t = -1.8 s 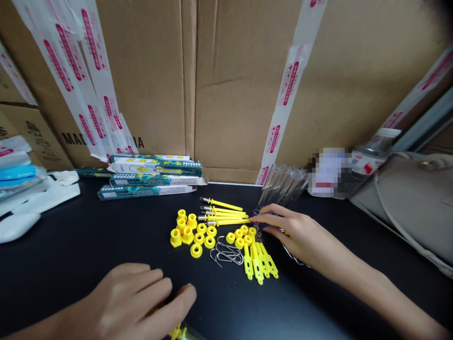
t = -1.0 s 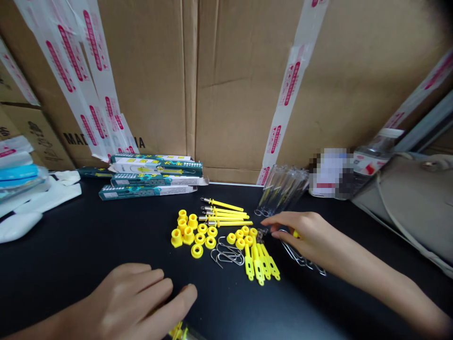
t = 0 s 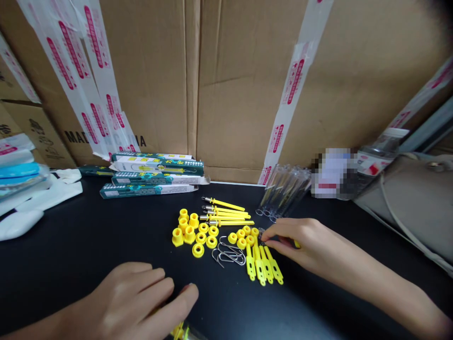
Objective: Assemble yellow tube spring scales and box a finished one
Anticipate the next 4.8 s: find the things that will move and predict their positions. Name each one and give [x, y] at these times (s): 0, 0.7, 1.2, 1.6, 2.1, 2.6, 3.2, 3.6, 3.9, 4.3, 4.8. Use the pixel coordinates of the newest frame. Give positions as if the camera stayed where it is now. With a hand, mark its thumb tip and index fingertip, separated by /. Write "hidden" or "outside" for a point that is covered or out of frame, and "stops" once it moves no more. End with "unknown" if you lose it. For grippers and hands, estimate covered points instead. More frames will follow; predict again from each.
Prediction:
clear plastic tube: [195, 334] [197, 336] [198, 336] [198, 336] [205, 335] stops
yellow flanged end cap: [297, 243] [309, 237] [297, 232] [301, 231] [275, 226] [281, 222] [288, 217] [293, 213] [312, 232] [303, 233] [302, 234]
left hand: [165, 297]/[192, 291] [167, 301]/[193, 292] [168, 297]/[193, 292] [167, 299]/[192, 293] [172, 293]/[194, 284] [170, 296]/[192, 286] [168, 294]/[192, 285] [169, 295]/[192, 287] [169, 290]/[193, 285] [172, 289]/[191, 285] [176, 289]/[192, 288]
right hand: [271, 239]/[260, 245] [284, 233]/[270, 234] [277, 232]/[267, 233] [277, 222]/[263, 219] [256, 223]/[252, 227] [255, 221]/[254, 225] [255, 224]/[253, 228] [268, 217]/[266, 220] [283, 233]/[277, 238] [282, 238]/[274, 239] [286, 239]/[273, 227]

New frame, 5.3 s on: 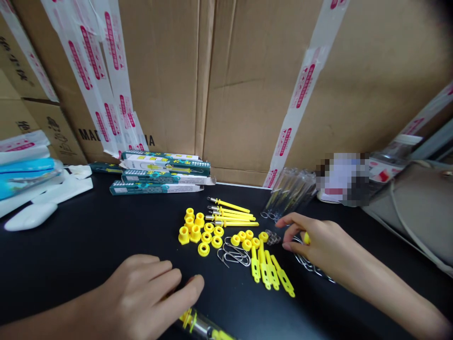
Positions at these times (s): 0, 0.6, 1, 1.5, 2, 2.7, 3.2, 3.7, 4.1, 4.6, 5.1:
yellow scale rod with spring and hanging tab: [188, 318] [187, 319] [187, 319] [187, 317] [187, 318] [188, 319] [185, 295] [186, 282] [188, 294] [185, 307] [185, 278]
clear plastic tube: [211, 330] [210, 329] [210, 329] [213, 330] [210, 329] [212, 331] [215, 305] [214, 287] [220, 303] [215, 319] [215, 282]
yellow flanged end cap: [306, 238] [293, 243] [291, 242] [296, 235] [302, 228] [272, 236] [265, 237] [255, 239] [235, 250] [187, 246] [185, 245]
small yellow ring cap: [236, 240] [236, 240] [236, 240] [237, 239] [263, 220] [243, 226] [241, 227] [241, 227] hidden hidden hidden
left hand: [181, 284]/[199, 281] [179, 283]/[197, 282] [179, 284]/[198, 283] [183, 284]/[199, 283] [180, 283]/[197, 282] [184, 282]/[199, 282] [182, 265]/[194, 267] [193, 281]/[184, 281] [199, 295]/[183, 293] [195, 308]/[177, 300] [200, 290]/[183, 276]
right hand: [290, 240]/[276, 230] [271, 234]/[261, 233] [263, 229]/[254, 226] [239, 242]/[234, 233] [266, 221]/[259, 217] [247, 226]/[240, 222] [272, 217]/[253, 217] [245, 244]/[258, 226] [238, 246]/[220, 246] [196, 248]/[178, 237] [232, 314]/[223, 263]

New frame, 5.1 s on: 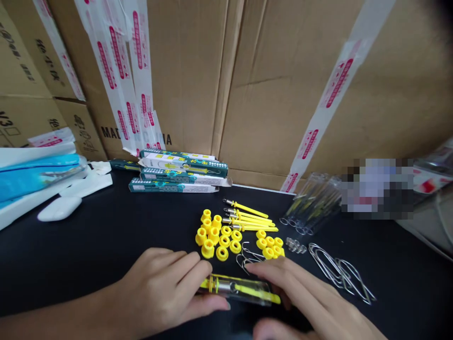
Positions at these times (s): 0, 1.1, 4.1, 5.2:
yellow scale rod with spring and hanging tab: [208, 283] [217, 258] [218, 242] [221, 247]
clear plastic tube: [241, 290] [269, 245] hidden [318, 207]
left hand: [227, 298]/[204, 280] [210, 269]/[220, 255] [206, 240]/[200, 259] [209, 243]/[202, 266]
right hand: [259, 327]/[248, 271] [312, 238]/[300, 221] unknown

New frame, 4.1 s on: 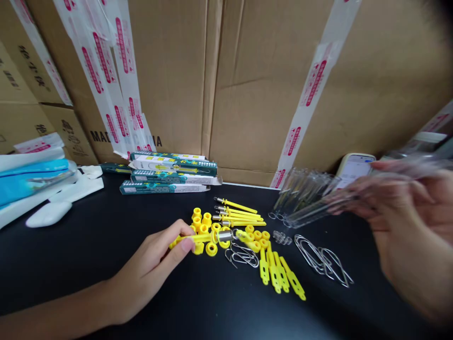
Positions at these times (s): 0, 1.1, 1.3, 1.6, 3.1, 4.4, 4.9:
yellow scale rod with spring and hanging tab: [205, 238] [207, 243] [208, 244] [208, 244] [230, 245] [222, 286] [221, 279]
left hand: [193, 236]/[189, 255] [195, 239]/[190, 261] [196, 240]/[190, 262] [195, 240]/[189, 261] [193, 258]/[210, 237] [207, 292]/[206, 307] [203, 282]/[204, 298]

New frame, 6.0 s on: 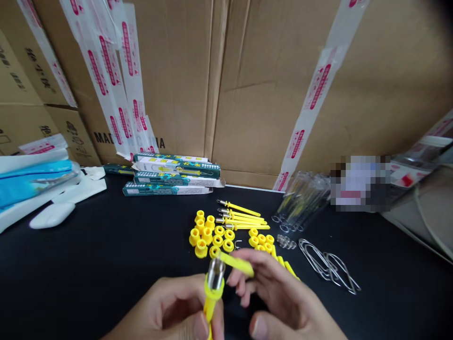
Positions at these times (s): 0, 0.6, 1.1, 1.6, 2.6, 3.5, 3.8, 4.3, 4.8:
yellow scale rod with spring and hanging tab: [210, 302] [194, 260] [192, 258] [171, 282] [203, 287] [232, 269] [223, 277] [222, 278] [211, 283]
metal S hook: hidden [186, 331] [219, 321] [231, 312] [255, 293] [253, 304] [253, 308] [246, 305] [239, 303]
left hand: [215, 321]/outside [205, 283]/[211, 285] [211, 278]/[206, 276] [218, 311]/[194, 302] [223, 326]/[225, 289] [193, 261]/[215, 259] outside/[223, 260] [261, 337]/[244, 270] [252, 321]/[226, 301]
right hand: [250, 324]/[230, 263] [207, 332]/[210, 264] outside [208, 333]/[205, 331] [242, 276]/[247, 274] [254, 265]/[272, 280] [237, 278]/[261, 289] [232, 291]/[251, 285] [238, 278]/[242, 283]

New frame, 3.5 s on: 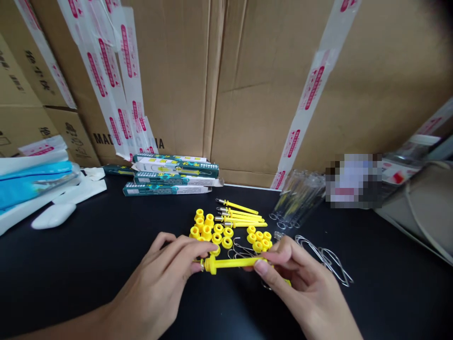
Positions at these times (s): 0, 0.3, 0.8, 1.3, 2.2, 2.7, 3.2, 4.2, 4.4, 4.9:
yellow scale rod with spring and hanging tab: [230, 263] [222, 271] [221, 272] [211, 278] [210, 299] [210, 299] [201, 320] [201, 291] [202, 281] [211, 290]
metal S hook: [250, 295] [250, 299] [243, 297] [238, 295] [241, 324] [240, 325] [254, 290] [243, 255] [244, 255] hidden
flat yellow hanging tab: [295, 280] [295, 280] [295, 280] [295, 280] [295, 280] [295, 280] [310, 277] hidden hidden [319, 283]
left hand: [193, 257]/[214, 254] [236, 334]/[222, 255] [258, 325]/[242, 265] [249, 310]/[225, 294] outside/[230, 319] outside/[228, 317] outside [231, 294]/[221, 301] [232, 289]/[222, 301] [239, 302]/[223, 308]
right hand: [251, 259]/[269, 273] [235, 272]/[258, 282] [231, 283]/[248, 279] [237, 272]/[240, 277] [236, 278]/[256, 320] [232, 275]/[256, 318] [250, 253]/[264, 294] [249, 251]/[249, 259] [252, 248]/[248, 241] [291, 271]/[286, 260]

